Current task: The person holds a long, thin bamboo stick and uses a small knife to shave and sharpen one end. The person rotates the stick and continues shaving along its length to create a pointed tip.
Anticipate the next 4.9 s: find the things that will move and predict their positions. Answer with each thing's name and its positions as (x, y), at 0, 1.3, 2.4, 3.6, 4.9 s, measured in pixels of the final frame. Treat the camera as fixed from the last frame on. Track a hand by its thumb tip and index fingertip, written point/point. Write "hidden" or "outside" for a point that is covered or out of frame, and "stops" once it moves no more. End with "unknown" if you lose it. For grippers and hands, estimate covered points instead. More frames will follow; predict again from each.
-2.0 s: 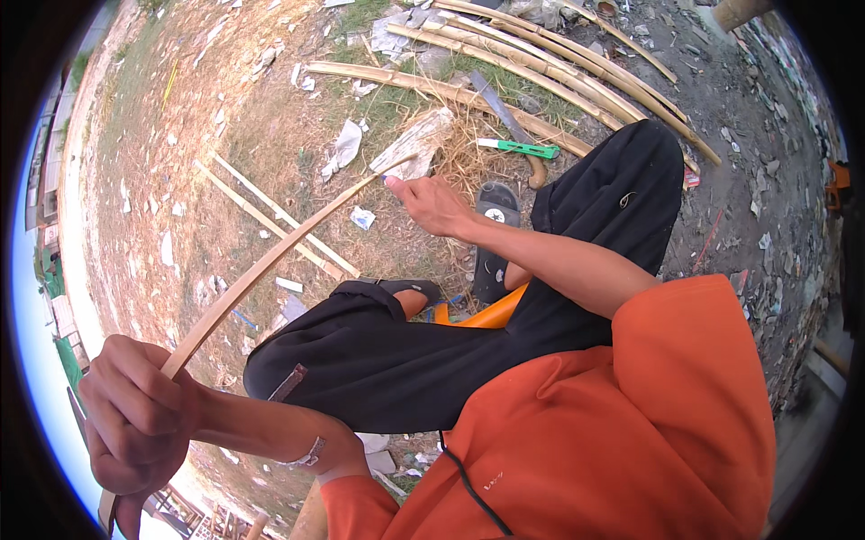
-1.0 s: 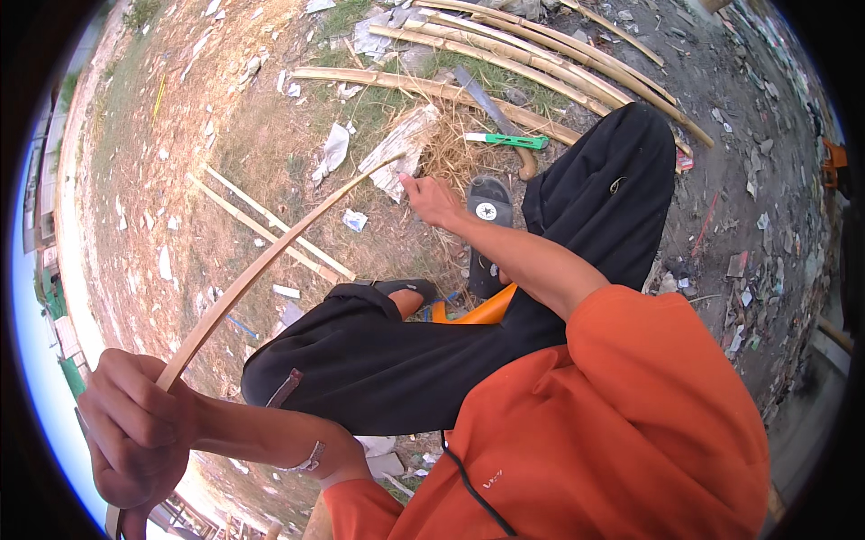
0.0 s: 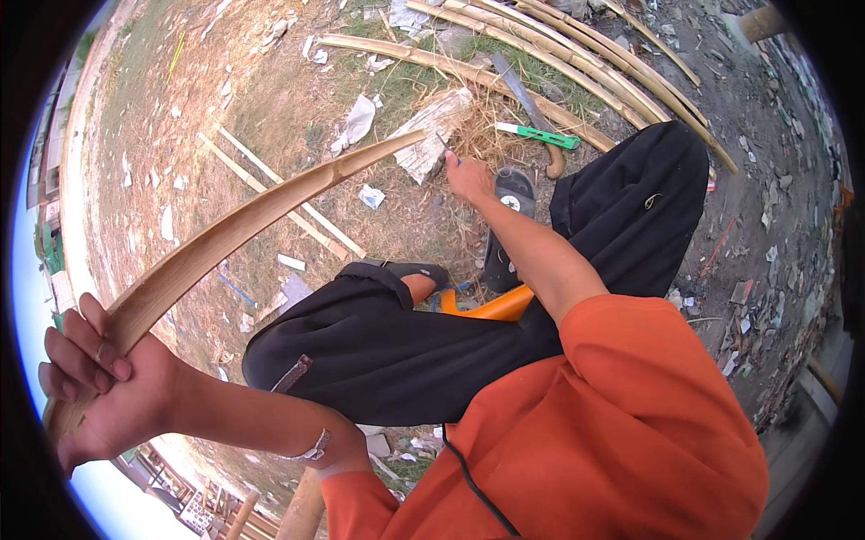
long thin bamboo stick: (216, 243) (197, 256) (199, 247) (200, 228) (206, 245)
small blue-handled knife: (445, 146) (365, 164) (386, 151) (412, 125) (385, 195)
right hand: (452, 153)/(467, 171) (377, 177)/(399, 203) (405, 160)/(425, 190) (424, 126)/(441, 160) (405, 194)/(430, 218)

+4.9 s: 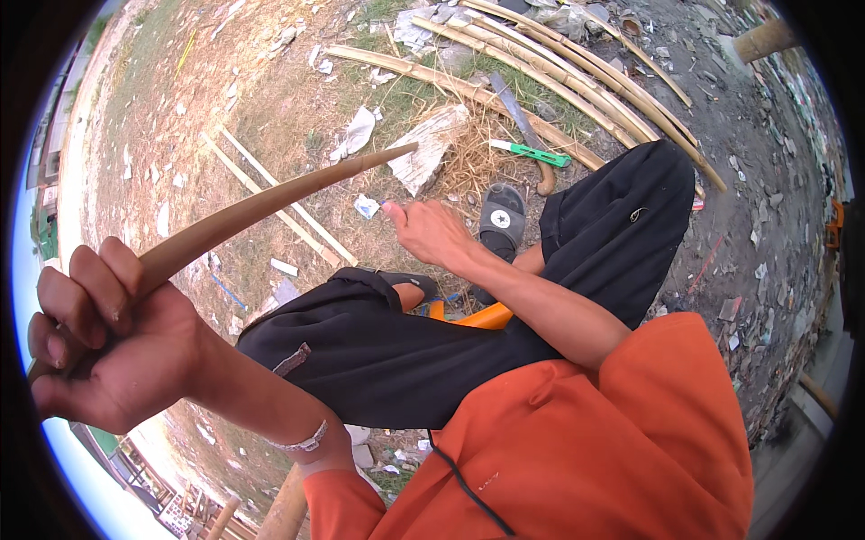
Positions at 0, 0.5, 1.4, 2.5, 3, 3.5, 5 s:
small blue-handled knife: (380, 205) (379, 162) (403, 161) (433, 154) (382, 162) (393, 157) (387, 145)
right hand: (399, 205)/(421, 230) (387, 169)/(414, 210) (409, 167)/(425, 193) (439, 152)/(454, 169) (391, 166)/(416, 198) (401, 162)/(423, 184) (397, 155)/(420, 177)

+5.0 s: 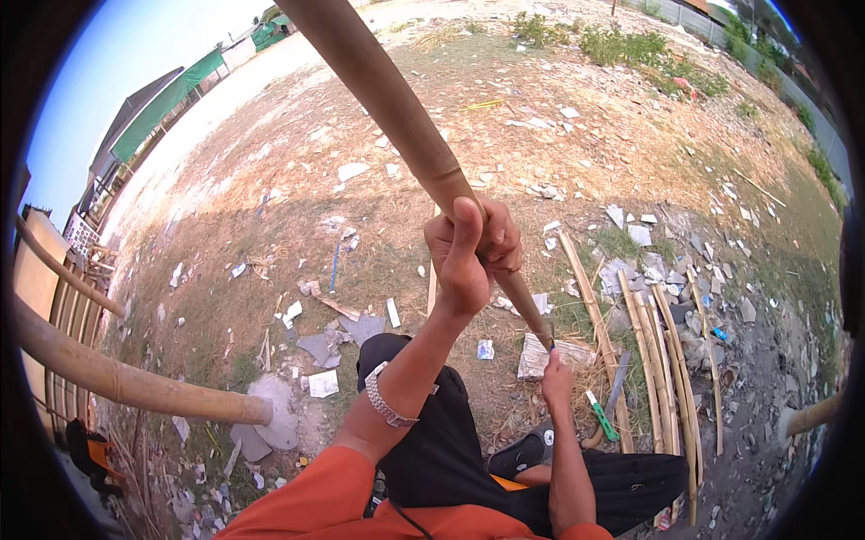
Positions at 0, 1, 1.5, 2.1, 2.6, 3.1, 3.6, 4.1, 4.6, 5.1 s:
long thin bamboo stick: (430, 159) (527, 316) (527, 323) (525, 314) (521, 301) (516, 300) (511, 300) (507, 299) (521, 295) (521, 306)
small blue-handled knife: (553, 339) (550, 357) (551, 358) (559, 371) (559, 346) (551, 350) (553, 352) (553, 365) (553, 352) (550, 357)
left hand: (441, 203)/(489, 237) (410, 267)/(468, 292) (410, 272)/(464, 292) (427, 274)/(463, 292) (427, 232)/(470, 258) (419, 231)/(465, 258) unknown
right hand: (554, 351)/(545, 373) (549, 368)/(540, 385) (554, 361)/(546, 377) (561, 374)/(561, 389) (564, 349)/(558, 376) (554, 361)/(547, 382) (556, 360)/(549, 380) (556, 369)/(552, 386) (559, 363)/(543, 394) (557, 366)/(541, 402)

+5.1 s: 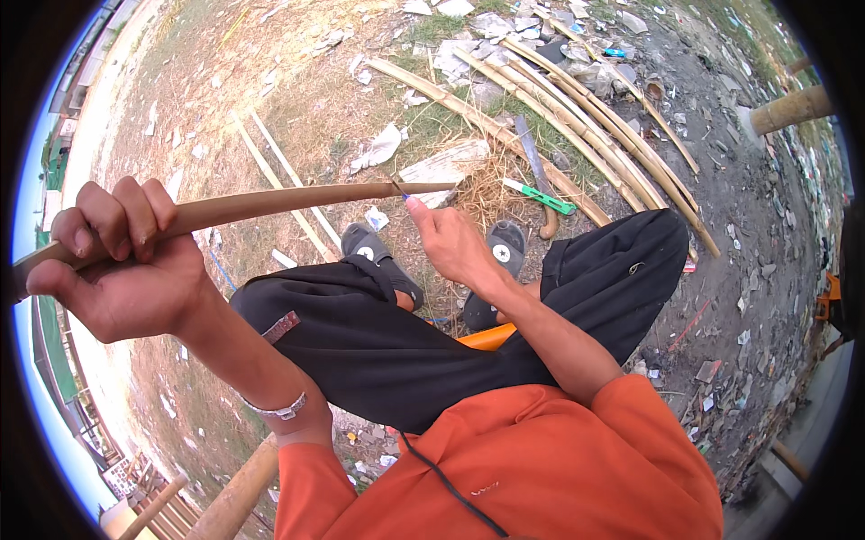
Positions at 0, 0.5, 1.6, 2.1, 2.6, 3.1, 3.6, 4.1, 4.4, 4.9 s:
long thin bamboo stick: (232, 208) (237, 208) (242, 229) (231, 240) (229, 239) (231, 240) (229, 239) (230, 245) (243, 249) (246, 247)
small blue-handled knife: (401, 192) (414, 181) (426, 195) (405, 195) (423, 207) (417, 198) (422, 204) (422, 204) (428, 202) (433, 200)
left hand: (38, 291)/(89, 250) (38, 317)/(84, 268) (46, 361)/(105, 310) (59, 368)/(104, 318) (52, 345)/(99, 311) (56, 341)/(98, 318) (55, 360)/(98, 305) (53, 359)/(102, 306) (59, 379)/(105, 322) (59, 376)/(104, 325)
right hand: (414, 197)/(438, 243) (424, 192)/(440, 234) (432, 200)/(447, 228) (415, 204)/(434, 238) (428, 213)/(446, 246) (425, 208)/(447, 240) (427, 209)/(446, 241) (428, 207)/(446, 239) (435, 204)/(452, 236) (441, 207)/(456, 237)

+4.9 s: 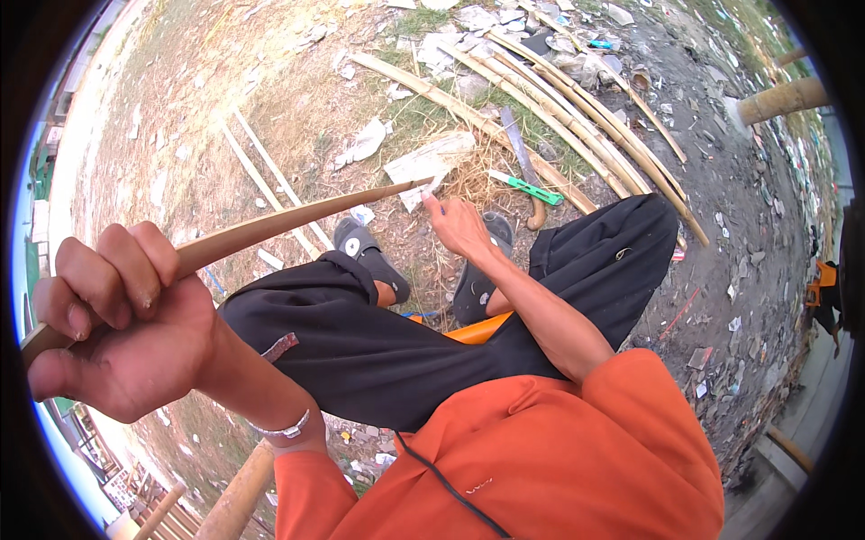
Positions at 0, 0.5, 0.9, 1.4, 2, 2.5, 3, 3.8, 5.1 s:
long thin bamboo stick: (230, 240) (231, 234) (193, 247) (220, 245) (185, 246) (60, 329) (51, 327) (180, 253) (228, 245)
small blue-handled knife: (420, 190) (419, 180) (420, 189) (430, 206) (412, 183) (415, 182) (423, 186) (423, 187) (437, 181)
right hand: (429, 197)/(444, 227) (427, 191)/(446, 223) (427, 195)/(440, 226) (435, 210)/(452, 232) (426, 194)/(434, 216) (425, 196)/(434, 211) (434, 195)/(441, 213) (431, 198)/(439, 212) (444, 185)/(454, 197)

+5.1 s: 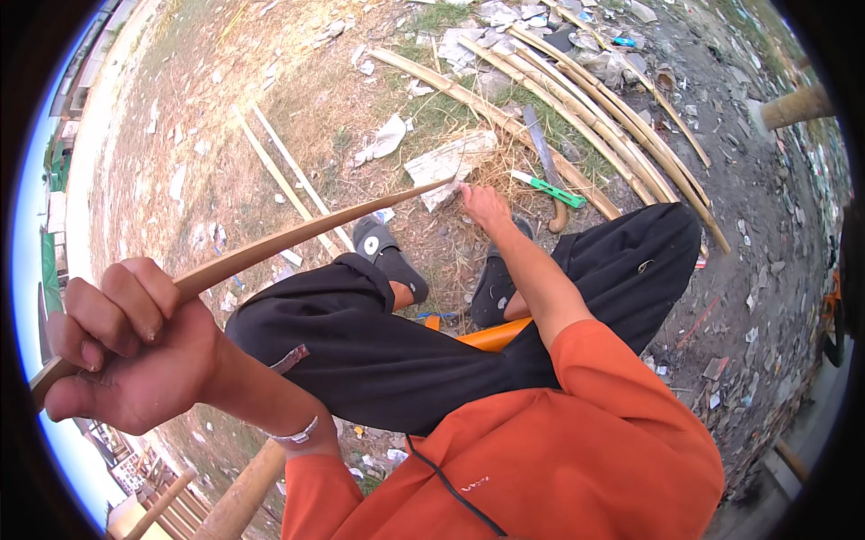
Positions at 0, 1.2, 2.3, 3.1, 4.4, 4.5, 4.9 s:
long thin bamboo stick: (236, 261) (245, 262) (259, 239) (262, 244) (249, 233) stops
small blue-handled knife: (458, 181) (448, 203) (447, 194) (448, 186) (468, 173) (453, 163) (436, 184)
right hand: (465, 185)/(475, 198) (455, 211)/(464, 229) (456, 202)/(465, 224) (455, 194)/(464, 211) (467, 174)/(483, 189) (457, 167)/(472, 188) (444, 191)/(456, 214)

